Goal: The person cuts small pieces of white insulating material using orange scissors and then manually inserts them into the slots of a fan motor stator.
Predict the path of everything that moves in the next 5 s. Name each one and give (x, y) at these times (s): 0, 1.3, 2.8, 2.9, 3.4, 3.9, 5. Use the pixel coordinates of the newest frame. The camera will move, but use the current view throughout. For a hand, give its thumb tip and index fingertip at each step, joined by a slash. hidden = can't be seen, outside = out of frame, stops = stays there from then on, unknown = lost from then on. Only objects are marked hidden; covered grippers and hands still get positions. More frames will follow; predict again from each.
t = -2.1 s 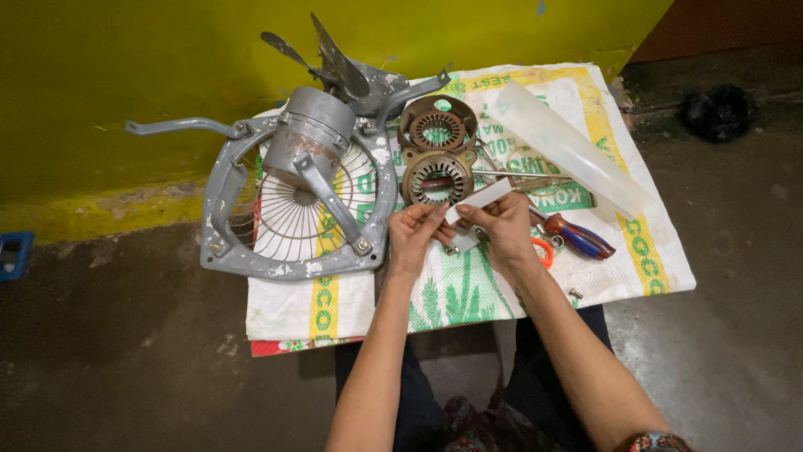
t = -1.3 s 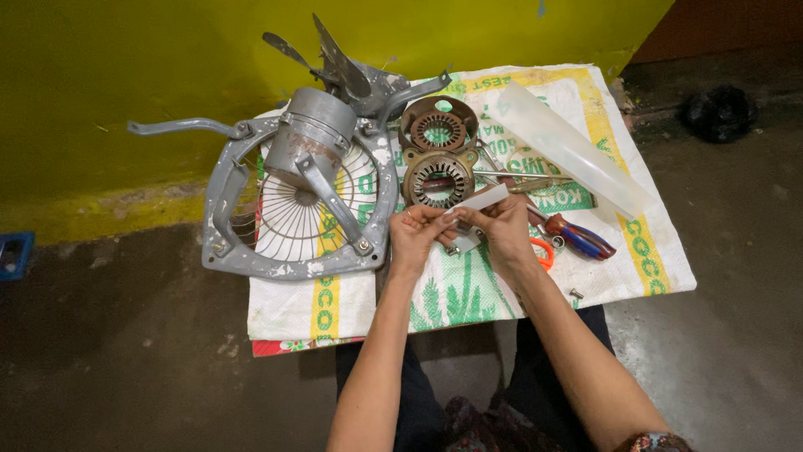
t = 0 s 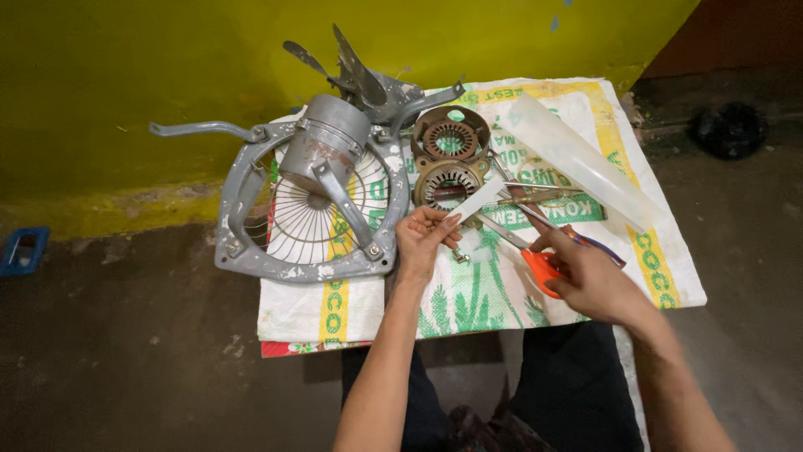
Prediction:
orange-handled scissors: (527, 252) (499, 246) (504, 249) (504, 249) (522, 219) (506, 190) (517, 188)
right hand: (552, 283)/(538, 245) (521, 270)/(506, 262) (524, 279)/(510, 254) (523, 280)/(512, 254) (537, 253)/(534, 210) (509, 225)/(519, 193) (520, 230)/(521, 207)

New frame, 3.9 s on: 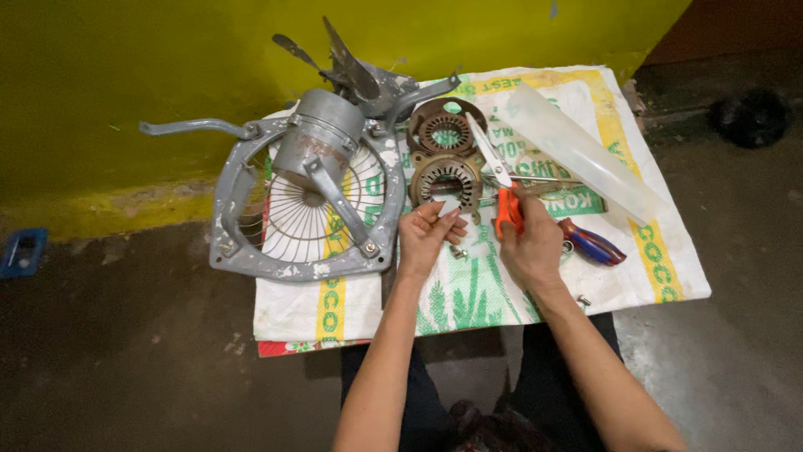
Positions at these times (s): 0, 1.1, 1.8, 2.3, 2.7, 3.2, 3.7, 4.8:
orange-handled scissors: (503, 186) (515, 183) (534, 203) (534, 203) (534, 203) (534, 203) (524, 205) (489, 239)
white insulating strip: hidden hidden (495, 214) (485, 202) (478, 224) (473, 239) stops
left hand: (455, 213)/(457, 211) (446, 206)/(448, 209) (451, 211)/(451, 212) (455, 215)/(452, 212) (454, 218)/(449, 213) (448, 213)/(446, 210) (445, 211)/(443, 208) (442, 209)/(440, 202)
right hand: (507, 221)/(516, 189) (518, 226)/(519, 202) (487, 231)/(504, 212) (486, 205)/(489, 195) (473, 226)/(476, 203) (526, 219)/(544, 203) (515, 237)/(535, 220) (498, 287)/(500, 234)

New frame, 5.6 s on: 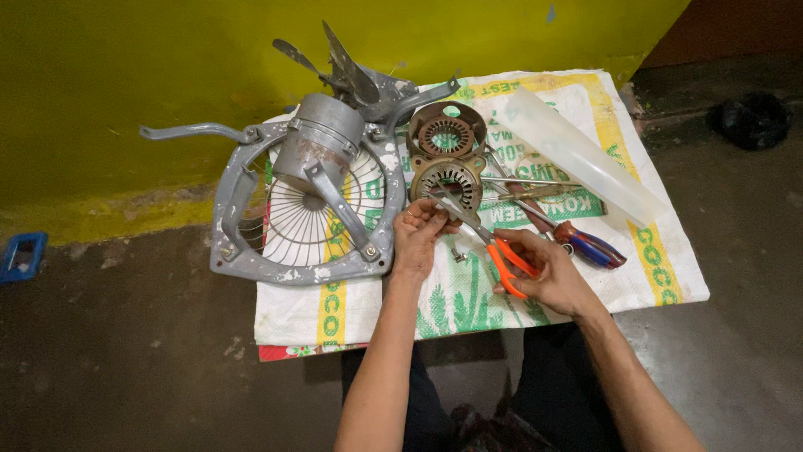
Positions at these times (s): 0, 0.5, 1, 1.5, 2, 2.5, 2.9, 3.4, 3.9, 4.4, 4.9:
orange-handled scissors: (489, 240) (490, 241) (493, 242) (494, 242) (530, 206) (511, 209) stops
white insulating strip: (473, 242) (473, 242) (473, 242) (473, 242) (473, 242) (473, 242) (473, 237) (476, 217) (481, 219) (484, 213) (486, 210)
small white insulating piece: (447, 207) (447, 209) (447, 209) (447, 209) (446, 205) (448, 207) (451, 217) (461, 218) (464, 222) (467, 218) (468, 215)
left hand: (444, 212)/(443, 204) (444, 212)/(443, 204) (445, 212)/(445, 204) (445, 212)/(445, 207) (442, 209)/(440, 204) (446, 212)/(445, 194) (452, 217)/(448, 198) (463, 221)/(458, 215) (462, 220)/(452, 208) (462, 220)/(463, 210) (465, 223)/(462, 215)
right hand: (502, 285)/(496, 234) (511, 282)/(497, 234) (511, 284)/(499, 236) (512, 279)/(500, 240) (530, 242)/(540, 209) (487, 238)/(486, 219) (485, 235)/(487, 231) (495, 211)/(487, 216) (482, 216)/(481, 216) (479, 213)/(485, 200) (479, 212)/(489, 196)

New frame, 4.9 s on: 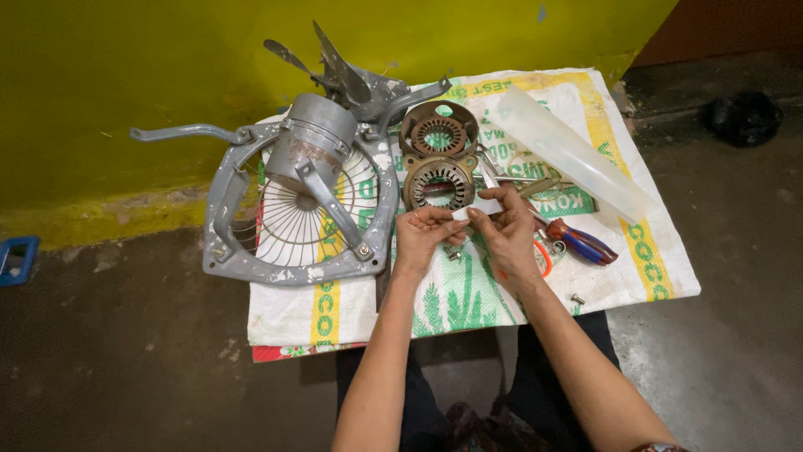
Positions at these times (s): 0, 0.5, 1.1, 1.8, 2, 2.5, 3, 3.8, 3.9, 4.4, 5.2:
orange-handled scissors: (502, 211) (502, 211) (502, 211) (502, 211) (502, 211) (507, 227) (499, 247) (488, 259) (483, 253) (480, 249) (478, 245)
white insulating strip: (478, 210) (477, 210) (473, 211) (472, 212) (471, 208) (466, 206) (458, 201) (466, 205) stops
left hand: (458, 222)/(455, 215) (456, 220)/(457, 214) (454, 216)/(453, 215) (455, 220)/(455, 213) (453, 217)/(453, 214) (450, 215)/(449, 213) stops
right hand: (472, 211)/(481, 196) (469, 213)/(478, 196) (475, 215)/(481, 192) (467, 220)/(483, 190) (469, 218)/(483, 187) (507, 260)/(522, 242) (524, 287)/(530, 246) (506, 295)/(497, 266) (505, 285)/(496, 259) (507, 274)/(493, 257) (510, 269)/(493, 261)

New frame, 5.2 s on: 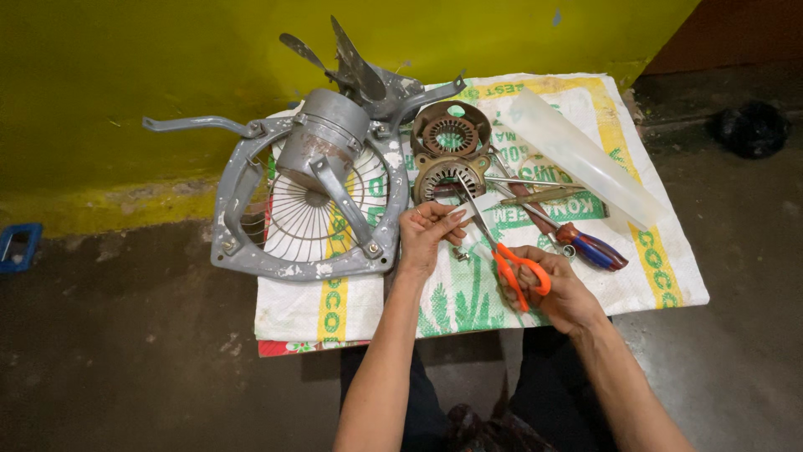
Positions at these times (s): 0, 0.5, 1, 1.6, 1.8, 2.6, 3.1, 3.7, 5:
orange-handled scissors: (497, 246) (497, 246) (499, 245) (498, 244) (496, 244) (497, 242) (501, 248) (505, 258) (511, 210)
white insulating strip: (481, 203) (482, 204) (481, 202) (481, 202) (481, 202) (480, 202) (481, 201) (475, 252) (475, 252)
right hand: (521, 272)/(503, 264) (535, 264)/(500, 264) (537, 263)/(503, 261) (532, 268)/(507, 261) (530, 268)/(506, 264) (532, 264)/(504, 263) (531, 273)/(506, 266) (517, 295)/(511, 267) (488, 214)/(486, 214)

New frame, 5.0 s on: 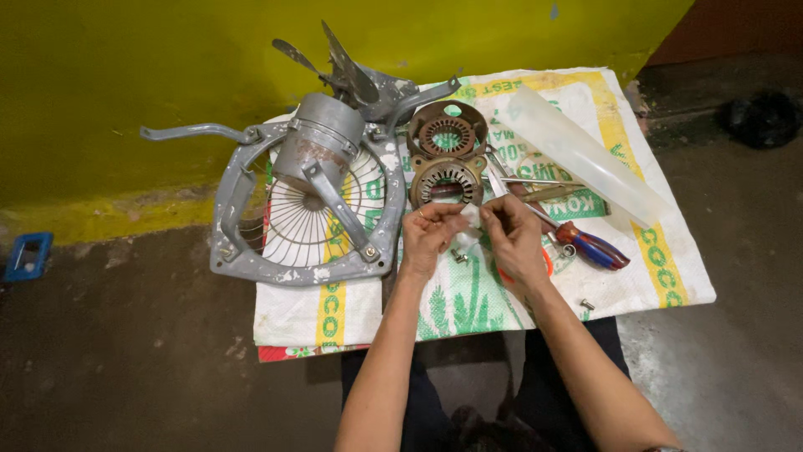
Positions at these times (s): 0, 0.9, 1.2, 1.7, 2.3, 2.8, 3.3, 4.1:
orange-handled scissors: (507, 211) (507, 211) (507, 211) (507, 211) (507, 211) (508, 225) (510, 248) (479, 257)
small white insulating piece: (470, 216) (459, 210) (454, 209) (456, 208) (454, 213) (453, 211) (450, 209) (445, 207)
left hand: (461, 221)/(461, 211) (456, 215)/(456, 212) (453, 214)/(455, 212) (447, 213)/(454, 211) (451, 209)/(452, 211) (453, 209)/(453, 209) (448, 209)/(448, 206) (443, 210)/(446, 210)
right hand: (484, 212)/(482, 212) (510, 200)/(504, 195) (509, 202)/(503, 196) (476, 213)/(478, 208) (468, 218)/(471, 214) (506, 269)/(519, 239) (513, 300)/(523, 257) (488, 307)/(496, 258)

